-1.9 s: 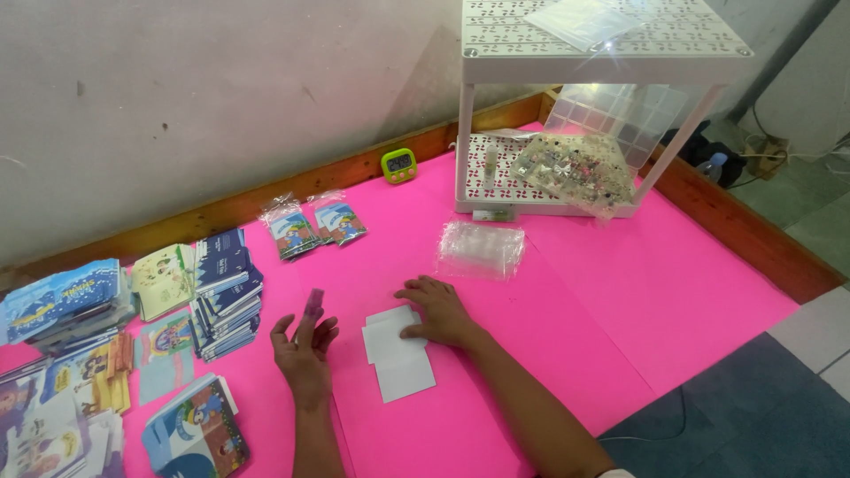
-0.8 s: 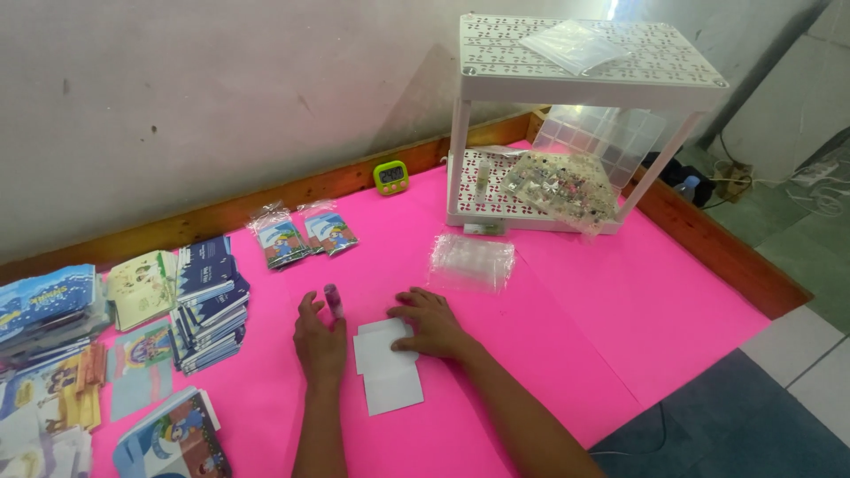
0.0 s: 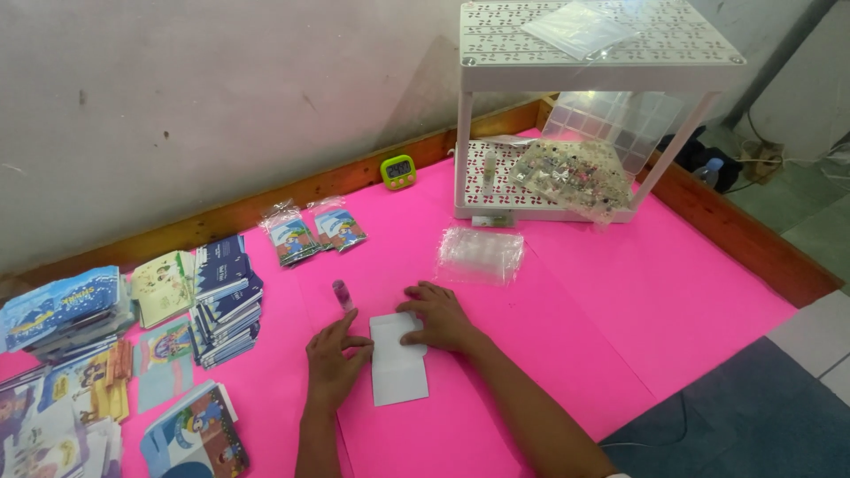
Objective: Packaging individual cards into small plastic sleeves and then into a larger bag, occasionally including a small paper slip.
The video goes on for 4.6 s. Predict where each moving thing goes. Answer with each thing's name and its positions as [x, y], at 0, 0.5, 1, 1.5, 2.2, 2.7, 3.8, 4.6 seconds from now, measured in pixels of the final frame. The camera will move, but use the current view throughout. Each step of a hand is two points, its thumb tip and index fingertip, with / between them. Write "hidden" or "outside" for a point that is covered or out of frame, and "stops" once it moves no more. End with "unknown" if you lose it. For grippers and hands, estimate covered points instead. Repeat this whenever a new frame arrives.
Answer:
cartoon-printed card envelope with white inside: [398, 358] [398, 360] [398, 363] [395, 360] [393, 338] [389, 340] [394, 338] [384, 336]
clear plastic sleeve: hidden hidden hidden hidden hidden hidden [443, 282] [415, 348]
left hand: [370, 346]/[357, 312] [370, 347]/[357, 308] [369, 347]/[376, 328] [371, 346]/[374, 327] [373, 342]/[370, 336] [375, 345]/[367, 322] [388, 345]/[391, 348] [381, 333]/[380, 346]
right hand: [403, 343]/[397, 312] [403, 343]/[397, 317] [406, 340]/[394, 324] [380, 390]/[383, 334] [399, 329]/[391, 300] [393, 338]/[394, 316] [437, 293]/[437, 296] [398, 322]/[394, 314]

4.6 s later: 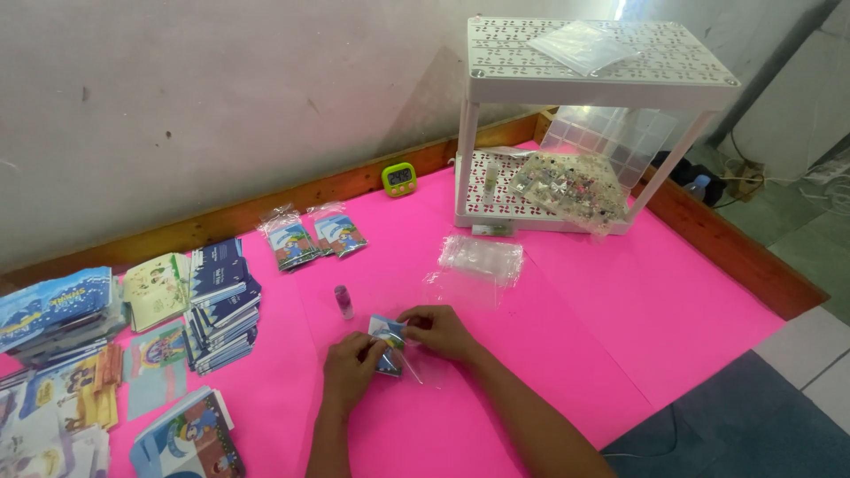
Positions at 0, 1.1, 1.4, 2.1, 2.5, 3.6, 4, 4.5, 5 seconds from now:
cartoon-printed card envelope with white inside: [386, 345] [388, 356] [381, 334] [377, 330] [360, 325] [365, 323] [366, 323] [367, 325] [371, 332]
clear plastic sleeve: [417, 358] [395, 342] [381, 325] [414, 356] [414, 353] [418, 361] [418, 363] [416, 367] [412, 357]
left hand: [383, 343]/[381, 355] [382, 359]/[382, 366] [382, 345]/[384, 341] [377, 347]/[384, 335] [366, 340]/[364, 316] [365, 332]/[340, 299] [367, 331]/[341, 299] [366, 334]/[343, 301] [377, 340]/[352, 307]
right hand: [400, 331]/[396, 323] [392, 344]/[382, 330] [415, 305]/[430, 275] [408, 336]/[394, 311] [412, 317]/[410, 321] [403, 329]/[405, 325] [404, 335]/[403, 314] [403, 330]/[398, 307] [400, 335]/[396, 330]

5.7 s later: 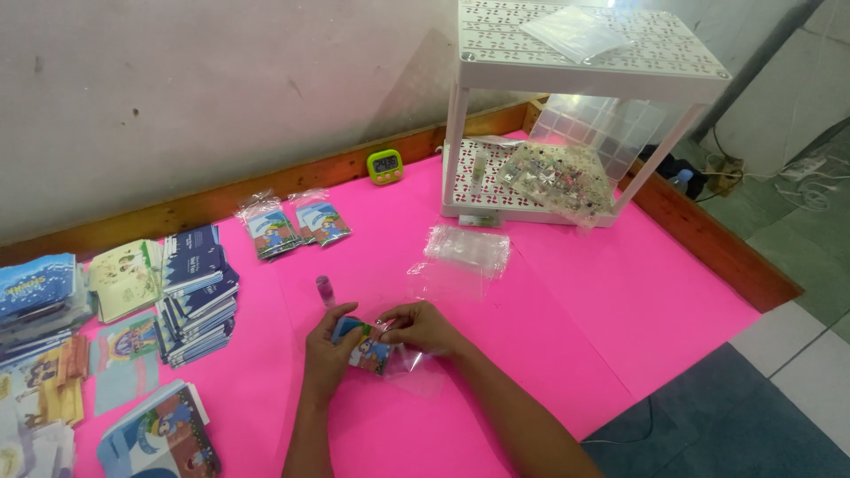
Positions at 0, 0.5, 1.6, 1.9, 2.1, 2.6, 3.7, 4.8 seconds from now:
cartoon-printed card envelope with white inside: [363, 345] [369, 316] [401, 345] [398, 342] [394, 339] [391, 331] [322, 222] [322, 222]
clear plastic sleeve: [409, 364] [400, 355] [398, 342] [394, 339] [389, 333] [387, 326] [320, 218] [320, 218]
cartoon-printed card envelope with white inside: [165, 434] [165, 434] [165, 434] [165, 434] [165, 434] [165, 434] [165, 434] [187, 423]
left hand: [361, 329]/[359, 308] [358, 326]/[338, 292] [376, 334]/[377, 325] [374, 332]/[365, 304] [370, 329]/[362, 302] [363, 324]/[364, 316] [358, 323]/[360, 310] [241, 367]/[234, 361]
right hand: [381, 339]/[376, 323] [385, 320]/[386, 295] [387, 332]/[377, 308] [387, 328]/[379, 303] [392, 316]/[389, 287] [401, 319]/[392, 290] [330, 261]/[337, 260] [378, 323]/[371, 318]

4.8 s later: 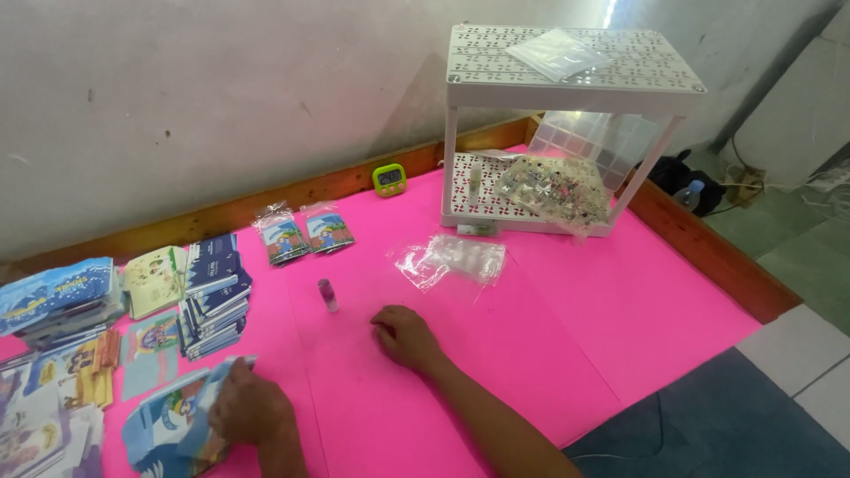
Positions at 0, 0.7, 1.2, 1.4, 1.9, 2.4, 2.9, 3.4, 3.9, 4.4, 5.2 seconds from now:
purple glue stick: [328, 295] [328, 295] [318, 294] [329, 306] [372, 303] [373, 303] [351, 314] [336, 315] [327, 320] [341, 328] [323, 370]
cartoon-printed card envelope with white inside: [199, 412] [383, 356] [388, 360] [386, 360] [389, 362] [388, 359] [387, 357] [383, 356] [377, 358] [380, 355] [387, 357]
left hand: [250, 364]/[244, 358] [336, 296]/[304, 298] [331, 310]/[301, 292] [330, 310]/[318, 301] [373, 305]/[369, 286] [375, 310]/[375, 283] [353, 324]/[350, 296] [343, 321]/[331, 296] [334, 326]/[315, 302] [345, 336]/[343, 311] [322, 376]/[321, 350]
right hand: [378, 326]/[372, 321] [390, 324]/[383, 300] [392, 326]/[387, 315] [393, 323]/[390, 300] [390, 333]/[393, 328] [389, 334]/[394, 329] [391, 333]/[389, 322] [364, 346]/[386, 315] [351, 355]/[383, 317] [364, 347]/[384, 317] [368, 347]/[362, 305]

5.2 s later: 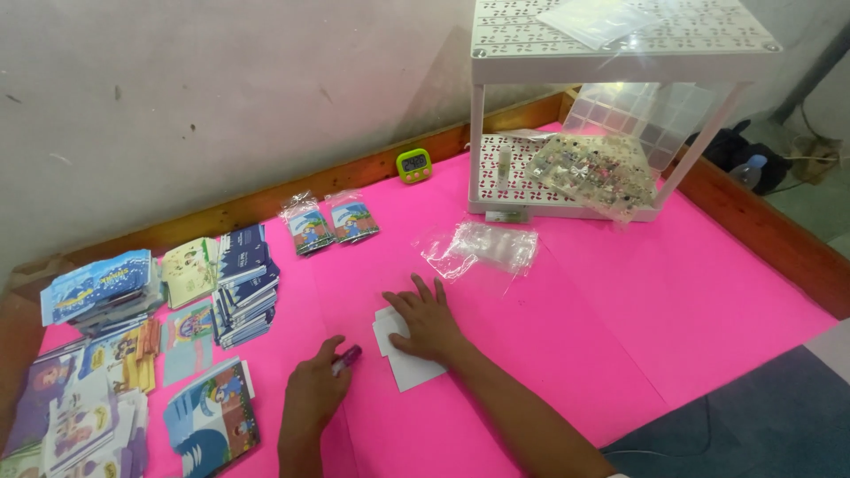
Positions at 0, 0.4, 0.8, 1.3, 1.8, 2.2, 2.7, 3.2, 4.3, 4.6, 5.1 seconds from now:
purple glue stick: [345, 360] [332, 296] [347, 289] stops
cartoon-printed card envelope with white inside: [409, 347] [408, 351] [408, 351] [390, 365] [399, 366] [400, 357] [397, 361] [398, 369] [385, 298] [386, 307] [399, 328]
left hand: [344, 366]/[344, 340] [348, 296]/[319, 275] [358, 298]/[334, 272] [382, 339]/[372, 330] [374, 349]/[382, 344] [376, 361]/[379, 351] [378, 360]/[374, 366] [375, 338]/[372, 328] [380, 330]/[367, 308] [369, 325]/[361, 302] [390, 334]/[381, 322]
right hand: [391, 336]/[384, 294] [395, 336]/[392, 322] [394, 338]/[386, 319] [411, 341]/[409, 335] [399, 327]/[389, 326] [403, 329]/[395, 322] [388, 326]/[396, 322] [393, 329]/[391, 325] [415, 309]/[412, 291] [416, 310]/[407, 299] [415, 306]/[407, 297]

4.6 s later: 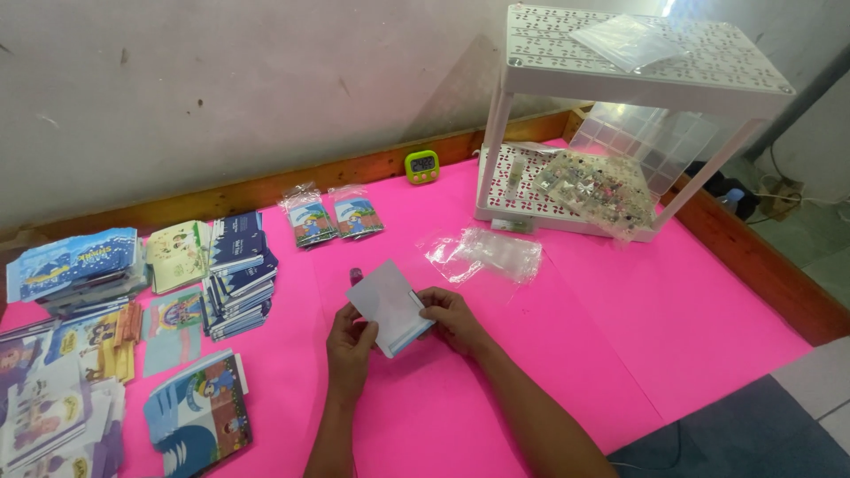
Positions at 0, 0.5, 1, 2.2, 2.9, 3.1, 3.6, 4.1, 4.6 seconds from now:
cartoon-printed card envelope with white inside: [390, 308] [402, 330] [399, 335] [397, 331] [395, 329] [384, 316] [373, 308] [382, 318] [387, 319]
clear plastic sleeve: [452, 258] [452, 258] [452, 258] [442, 282] [409, 343] [410, 349] [421, 365] [419, 354] [418, 364]
left hand: [373, 325]/[365, 300] [394, 335]/[385, 323] [386, 323]/[391, 323] [387, 334]/[402, 328] [394, 330]/[401, 328] [371, 328]/[381, 313] [364, 323]/[343, 298] [367, 327]/[354, 302] [375, 328]/[362, 300]
right hand: [420, 313]/[411, 301] [419, 309]/[411, 300] [411, 321]/[405, 308] [431, 287]/[431, 281] [419, 310]/[422, 283] [417, 316]/[414, 300] [410, 344]/[409, 347] [408, 329]/[406, 320] [410, 335]/[399, 301]

